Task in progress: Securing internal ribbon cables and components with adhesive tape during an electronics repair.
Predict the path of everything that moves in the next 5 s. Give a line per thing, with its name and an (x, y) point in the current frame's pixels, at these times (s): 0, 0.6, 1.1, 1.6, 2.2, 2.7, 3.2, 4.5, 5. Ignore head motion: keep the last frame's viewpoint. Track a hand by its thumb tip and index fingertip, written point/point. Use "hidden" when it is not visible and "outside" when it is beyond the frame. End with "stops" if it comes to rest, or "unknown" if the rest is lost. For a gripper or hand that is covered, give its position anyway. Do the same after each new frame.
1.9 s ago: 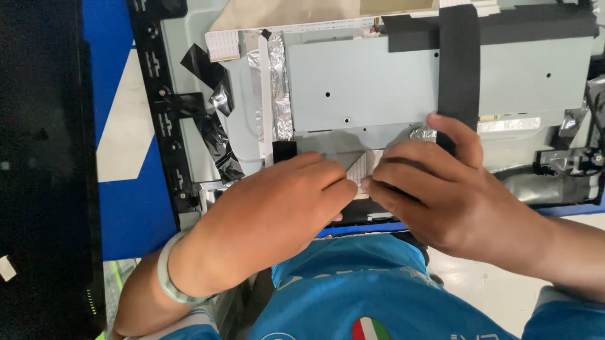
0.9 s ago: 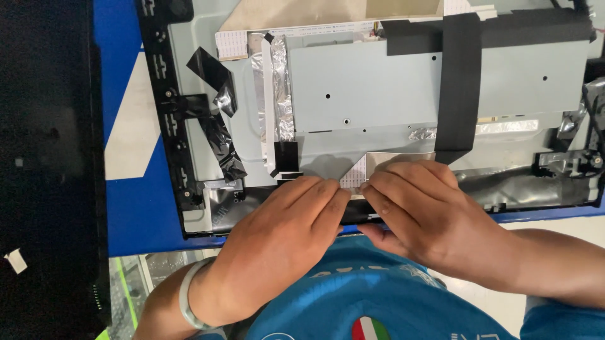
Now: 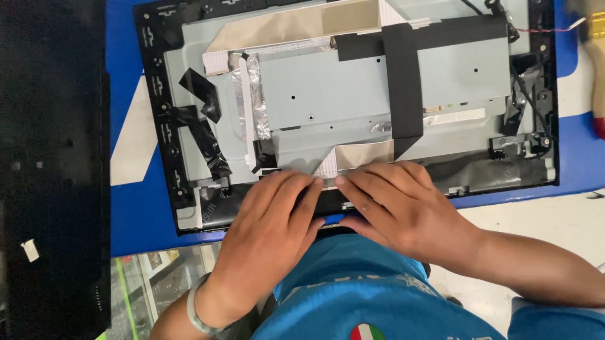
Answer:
white flat ribbon cable with black tape: (404, 85) (402, 81) (402, 76) (399, 76) (339, 68) (277, 81) (250, 75) (318, 85) (291, 93)
left hand: (321, 216)/(318, 181) (323, 218)/(301, 185) (307, 186)/(305, 181) (317, 208)/(317, 199) (284, 176)/(288, 155) (264, 155)/(270, 158) (241, 111)/(255, 116) outside unknown
right hand: (337, 224)/(341, 181) (341, 212)/(345, 173) (341, 185)/(346, 176) (360, 201)/(367, 125) (357, 164)/(346, 103) (322, 171)/(329, 151) (340, 160)/(330, 156) (399, 164)/(387, 147) (390, 163)/(381, 137)

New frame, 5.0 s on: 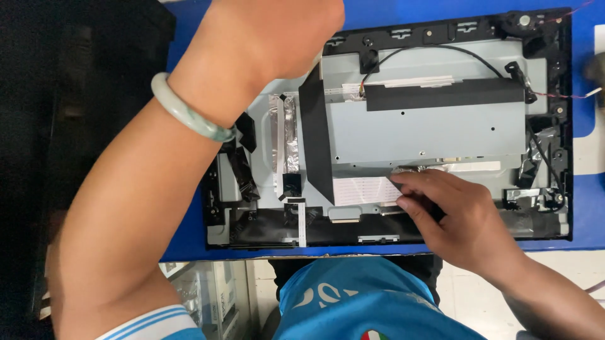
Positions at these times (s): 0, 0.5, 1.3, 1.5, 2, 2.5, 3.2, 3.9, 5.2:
white flat ribbon cable with black tape: (316, 132) (303, 145) (278, 122) (277, 129) (273, 115) (268, 131) (266, 129) (267, 129) (259, 133)
right hand: (402, 204)/(395, 179) (387, 208)/(375, 185) (373, 199)/(364, 173) (370, 196)/(364, 174) (355, 204)/(354, 193) (348, 208)/(346, 197) (344, 207)/(343, 196) (344, 211)/(349, 205) (345, 204)/(358, 215)

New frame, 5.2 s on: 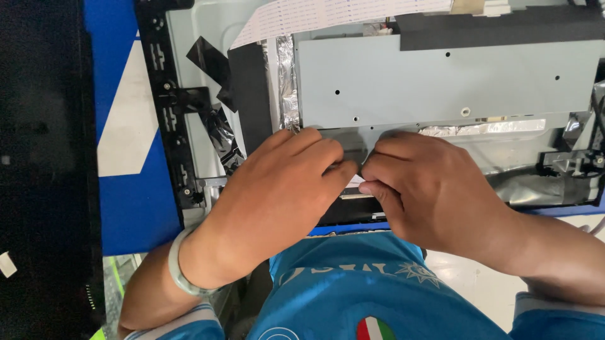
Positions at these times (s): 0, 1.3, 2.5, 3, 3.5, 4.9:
white flat ribbon cable with black tape: (251, 85) (259, 89) (260, 89) (262, 91) (263, 94) (263, 85)
left hand: (328, 172)/(334, 178) (344, 243)/(335, 188) (344, 240)/(330, 190) (343, 237)/(333, 191) (343, 218)/(337, 191) (337, 169)/(326, 182)
right hand: (365, 178)/(380, 191) (379, 237)/(388, 194) (377, 240)/(390, 194) (377, 234)/(388, 194) (397, 195)/(409, 184) (383, 189)/(401, 187)

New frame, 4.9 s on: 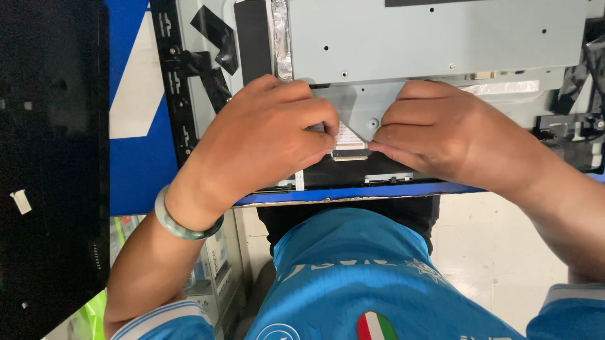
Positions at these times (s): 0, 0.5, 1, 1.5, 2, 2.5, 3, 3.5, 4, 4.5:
left hand: (326, 132)/(315, 145) (323, 130)/(315, 148) (330, 136)/(317, 149) (328, 128)/(316, 151) (327, 129)/(315, 153) (326, 130)/(313, 155) (326, 132)/(318, 152) (331, 145)/(315, 156) (327, 208)/(320, 151) (335, 186)/(321, 151)
right hand: (368, 146)/(385, 144) (366, 146)/(384, 145) (383, 125)/(378, 149) (394, 121)/(376, 145) (366, 139)/(376, 150) (391, 135)/(374, 149) (397, 130)/(372, 151) (402, 136)/(390, 140) (358, 210)/(370, 148) (355, 194)/(367, 150)

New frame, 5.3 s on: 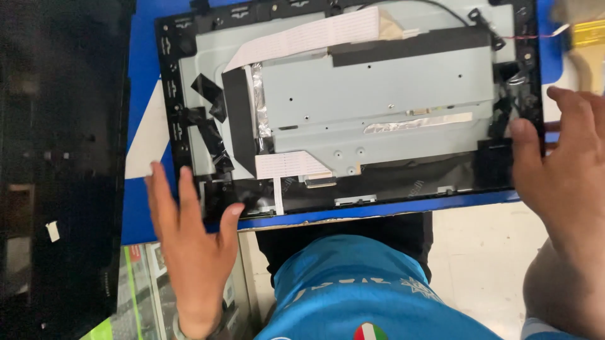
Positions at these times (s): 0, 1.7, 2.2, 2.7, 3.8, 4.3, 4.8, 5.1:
opened monitor panel: (350, 102) (350, 102) (350, 102) (350, 102) (376, 108) (331, 171) (311, 190) (321, 148)
left hand: (241, 206)/(185, 169) (380, 247)/(387, 230) (296, 261)/(296, 244) (222, 241)/(151, 240) (351, 218)/(317, 179) (276, 255)/(249, 219) (226, 239)/(220, 197) (238, 73)/(238, 102)

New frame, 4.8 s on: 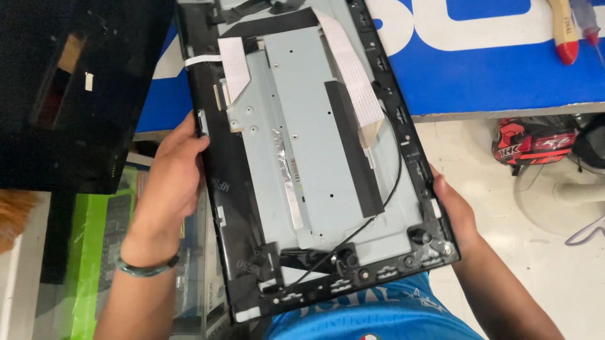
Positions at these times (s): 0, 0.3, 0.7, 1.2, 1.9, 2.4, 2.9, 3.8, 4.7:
white flat ribbon cable with black tape: (274, 25) (274, 25) (274, 25) (274, 25) (426, 78) (423, 92) (422, 113) (426, 125) (411, 114)
opened monitor panel: (307, 142) (330, 106) (386, 111) (393, 100) (390, 92) stops
left hand: (208, 134)/(220, 101) outside/(267, 33) outside outside (295, 111)/(310, 92) (303, 100)/(300, 110) (291, 93)/(279, 123) (308, 92)/(279, 118) (298, 115)/(294, 110)
right hand: (438, 178)/(400, 167) (363, 227)/(363, 192) (309, 194)/(279, 195) (290, 184)/(262, 182) (307, 150)/(333, 134) (341, 137)/(334, 141) (332, 140)/(342, 171) (353, 165)/(337, 159) (341, 149)/(325, 142)

